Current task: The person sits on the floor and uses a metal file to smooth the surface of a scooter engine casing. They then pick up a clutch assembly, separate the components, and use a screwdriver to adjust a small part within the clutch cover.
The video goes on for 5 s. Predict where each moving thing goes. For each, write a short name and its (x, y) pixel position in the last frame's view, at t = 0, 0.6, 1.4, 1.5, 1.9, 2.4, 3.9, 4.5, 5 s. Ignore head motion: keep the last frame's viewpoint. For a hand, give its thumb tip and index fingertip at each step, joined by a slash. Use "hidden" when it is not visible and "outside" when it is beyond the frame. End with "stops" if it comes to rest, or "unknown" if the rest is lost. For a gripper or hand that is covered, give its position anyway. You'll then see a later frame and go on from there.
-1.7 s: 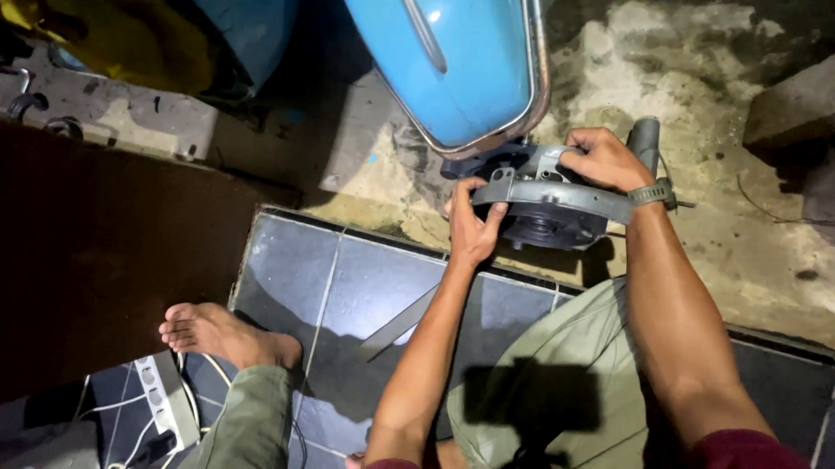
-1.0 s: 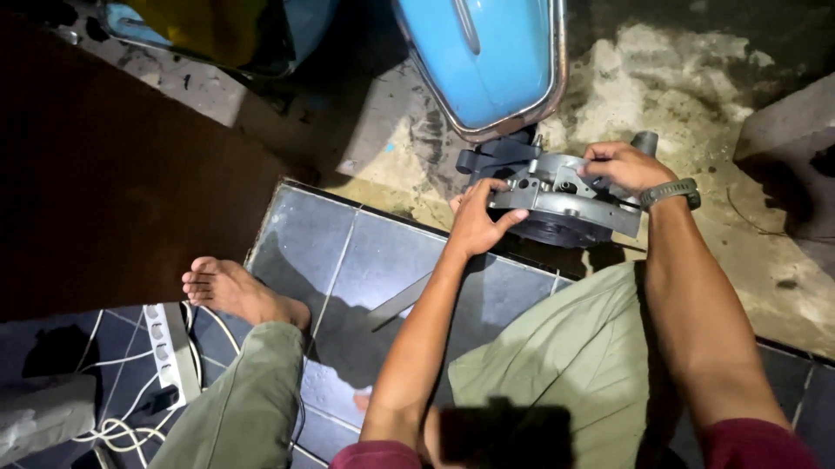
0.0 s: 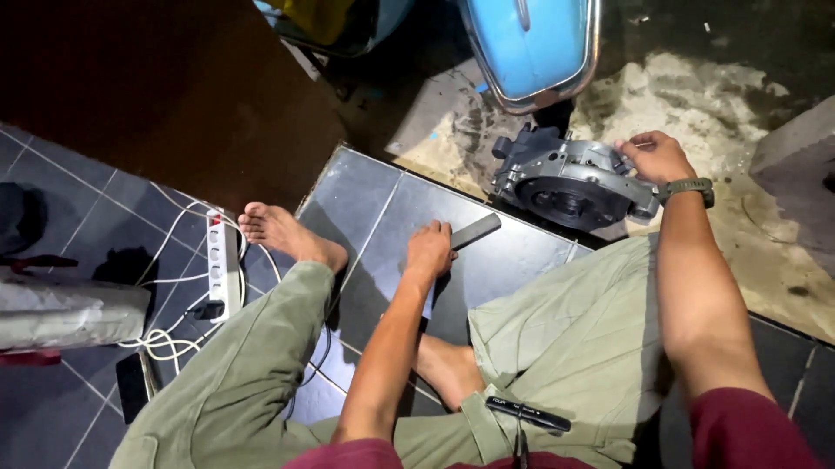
grey scooter engine casing: (571, 180) (572, 168) (571, 171) (573, 172) (570, 181) (569, 196) (607, 203) (607, 203) hidden
flat metal file: (455, 240) (449, 237) (471, 225) (471, 229) (500, 232) (568, 198) hidden (307, 291) hidden
left hand: (451, 254)/(444, 233) (454, 247)/(443, 226) (469, 237)/(465, 231) (472, 236)/(469, 233) (489, 244)/(481, 232) (549, 214)/(544, 184) (95, 414)/(98, 404) (172, 346)/(165, 338) (180, 328)/(167, 319)
right hand: (619, 145)/(633, 147) (575, 178)/(596, 136) (571, 188)/(590, 133) (570, 193)/(591, 136) (572, 210)/(595, 153) (586, 236)/(579, 171) (178, 336)/(185, 331) (141, 310)/(139, 297) (151, 211)/(146, 199)

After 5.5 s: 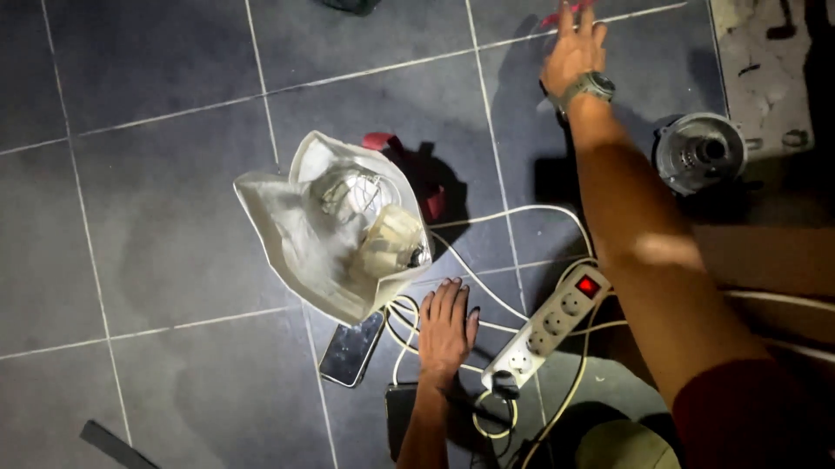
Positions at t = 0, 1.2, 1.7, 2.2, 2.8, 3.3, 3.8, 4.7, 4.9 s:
thin pink-red tool: (565, 14) (583, 147) (593, 156) (657, 152) (566, 162) (495, 194) (570, 152) hidden hidden
round aluminium clutch cover: (699, 152) (699, 152) (694, 160) (705, 157) (660, 140) (534, 130) (519, 116) stops
round clutch assembly with gear: (706, 152) (706, 152) (699, 160) (709, 155) (663, 140) (535, 128) (518, 110) stops
left hand: (477, 312)/(465, 285) (483, 317)/(473, 293) (487, 319)/(474, 298) (486, 316)/(475, 297) (486, 316)/(475, 295) (481, 311)/(472, 289) (480, 304)/(471, 281) (480, 295)/(473, 294) (483, 294)/(475, 291)
right hand: (561, 60)/(565, 1) (652, 113)/(645, 109) (662, 167)/(638, 152) (678, 146)/(653, 142) (622, 162)/(603, 142) (513, 167)/(494, 177) (574, 100)/(561, 120) (667, 100)/(686, 107) (662, 84)/(675, 98)

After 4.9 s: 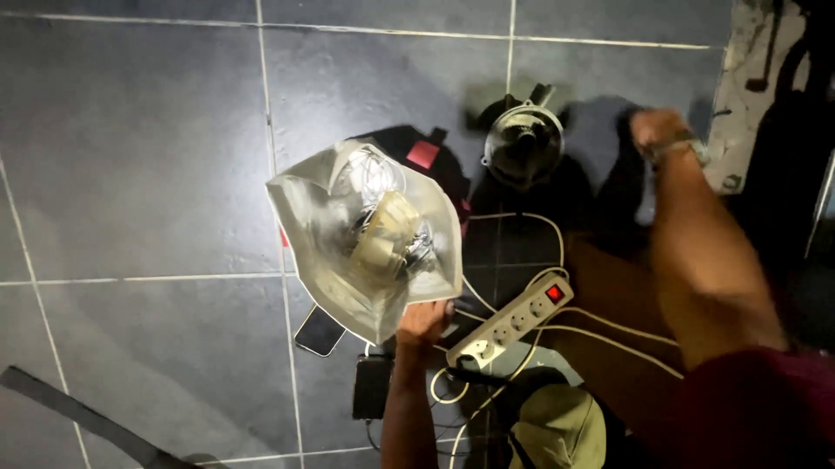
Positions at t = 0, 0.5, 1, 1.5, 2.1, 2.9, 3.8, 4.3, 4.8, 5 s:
thin pink-red tool: hidden (555, 138) (540, 179) (556, 248) (653, 468) (660, 402) (654, 394) outside outside outside
round aluminium clutch cover: (523, 143) (525, 148) (530, 154) (555, 302) outside (646, 408) (649, 358) stops
round clutch assembly with gear: (524, 138) (523, 146) (531, 149) (557, 300) outside (650, 407) (653, 357) stops
blue-handled toothbrush: hidden (511, 177) (488, 157) (473, 270) outside (621, 424) (634, 430) outside outside outside
left hand: (450, 300)/(443, 295) (460, 305)/(455, 282) (467, 308)/(460, 284) (462, 309)/(458, 291) (454, 290)/(449, 279) outside/(600, 458) (627, 462)/(606, 441) outside outside outside
right hand: (636, 133)/(644, 148) (535, 147)/(552, 158) (530, 142)/(541, 150) (533, 247)/(526, 252) outside/(617, 468) (639, 396)/(637, 405) (641, 396)/(631, 397) outside outside outside

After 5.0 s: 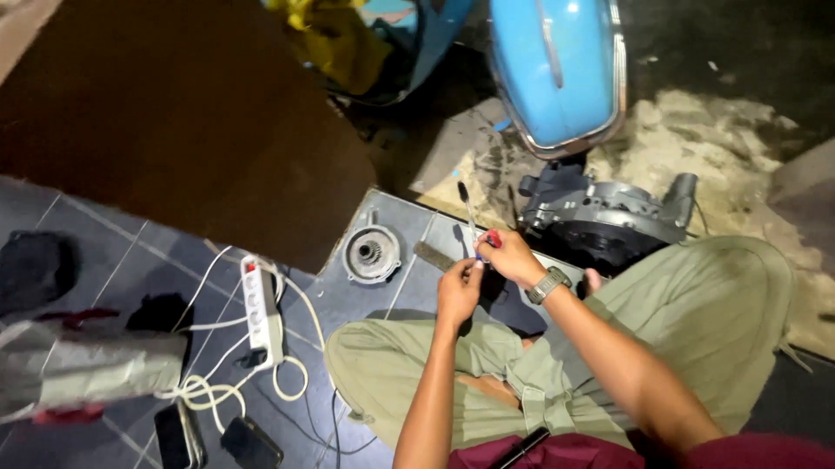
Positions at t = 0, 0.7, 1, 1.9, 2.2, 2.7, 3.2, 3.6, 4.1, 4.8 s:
thin pink-red tool: (494, 240) (507, 237) (649, 183) outside outside outside (651, 142) (512, 244) (511, 229) (507, 248)
round aluminium clutch cover: (370, 254) (370, 254) (370, 254) (370, 254) (370, 254) (370, 254) (370, 254) (370, 254) (370, 254) (388, 247)
round clutch assembly with gear: (369, 251) (369, 251) (369, 251) (369, 251) (369, 251) (369, 251) (369, 251) (369, 251) (369, 251) (392, 244)
blue-handled toothbrush: (472, 232) (485, 216) (583, 180) outside outside outside hidden hidden hidden hidden
small metal gear shaft: hidden hidden (525, 247) (559, 220) (556, 221) (557, 221) (553, 216) (483, 243) (498, 235) hidden
left hand: (476, 266)/(478, 265) (494, 259)/(493, 248) (522, 249)/(529, 231) (551, 219)/(553, 211) (550, 220)/(553, 212) (551, 217)/(556, 212) (544, 220)/(549, 203) (480, 258)/(468, 240) (405, 248)/(388, 236) (407, 259)/(372, 235)
right hand: (477, 248)/(473, 245) (492, 245)/(497, 243) (628, 184)/(624, 180) outside outside outside (611, 152)/(599, 137) (477, 224)/(473, 226) (497, 236)/(503, 234) (501, 258)/(511, 243)

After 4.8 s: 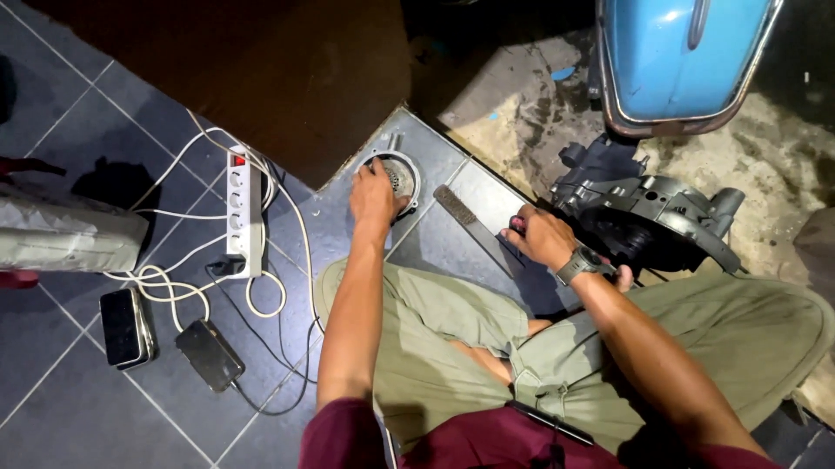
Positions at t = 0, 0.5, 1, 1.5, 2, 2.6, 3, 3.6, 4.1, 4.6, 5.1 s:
thin pink-red tool: (518, 225) (501, 230) (441, 243) hidden hidden (450, 250) stops
round aluminium clutch cover: (389, 184) (390, 187) (388, 189) (384, 191) (385, 192) (380, 188) (392, 179) (357, 165) (361, 165) (356, 161) (351, 161)
round clutch assembly with gear: (394, 181) (395, 184) (393, 186) (381, 188) (381, 189) (378, 190) (384, 184) (393, 173) (409, 178) (423, 118) (407, 130)
left hand: (405, 203)/(374, 165) (405, 206)/(382, 174) (406, 209)/(383, 176) (383, 196)/(361, 181) (379, 186)/(359, 184) (367, 173)/(364, 173) (413, 197)/(384, 161) (366, 175)/(349, 153) (360, 180)/(338, 145) (351, 179)/(328, 152) (345, 175)/(326, 156)
right hand: (509, 233)/(522, 221) (489, 236)/(496, 218) (450, 262)/(446, 233) (394, 193)/(412, 190) (395, 194)/(416, 185) (397, 186)/(405, 177) (411, 166)/(397, 167) (431, 152)/(404, 151) (441, 178)/(435, 173) (455, 117)/(440, 108) (409, 154)/(422, 119)

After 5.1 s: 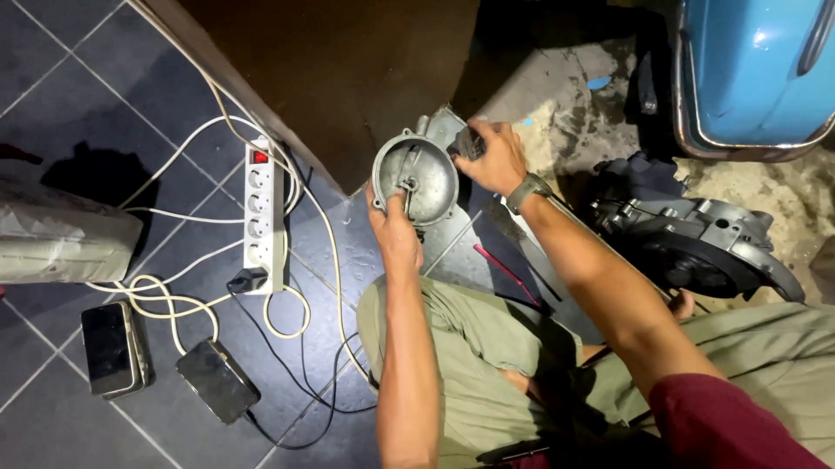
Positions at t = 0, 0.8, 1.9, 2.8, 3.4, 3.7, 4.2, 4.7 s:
round aluminium clutch cover: (415, 180) (427, 183) (513, 204) (571, 252) (608, 262) stops
round clutch assembly with gear: (470, 143) (472, 148) (486, 157) stops
small metal gear shaft: hidden hidden (578, 227) (638, 185) (635, 202) (646, 204) (658, 201) (657, 202)
left hand: (402, 193)/(377, 168) (380, 179)/(388, 172) (468, 187)/(460, 174) (524, 221)/(531, 210) (616, 217)/(622, 182) (626, 201)/(616, 202) (636, 199)/(628, 203) (625, 179)/(621, 201)
right hand: (454, 163)/(469, 124) (461, 171)/(464, 144) (571, 232)/(570, 215) (657, 185)/(635, 195) (648, 193)/(634, 185) (652, 194)/(637, 187) (659, 191)/(640, 183) (660, 189)/(641, 181)

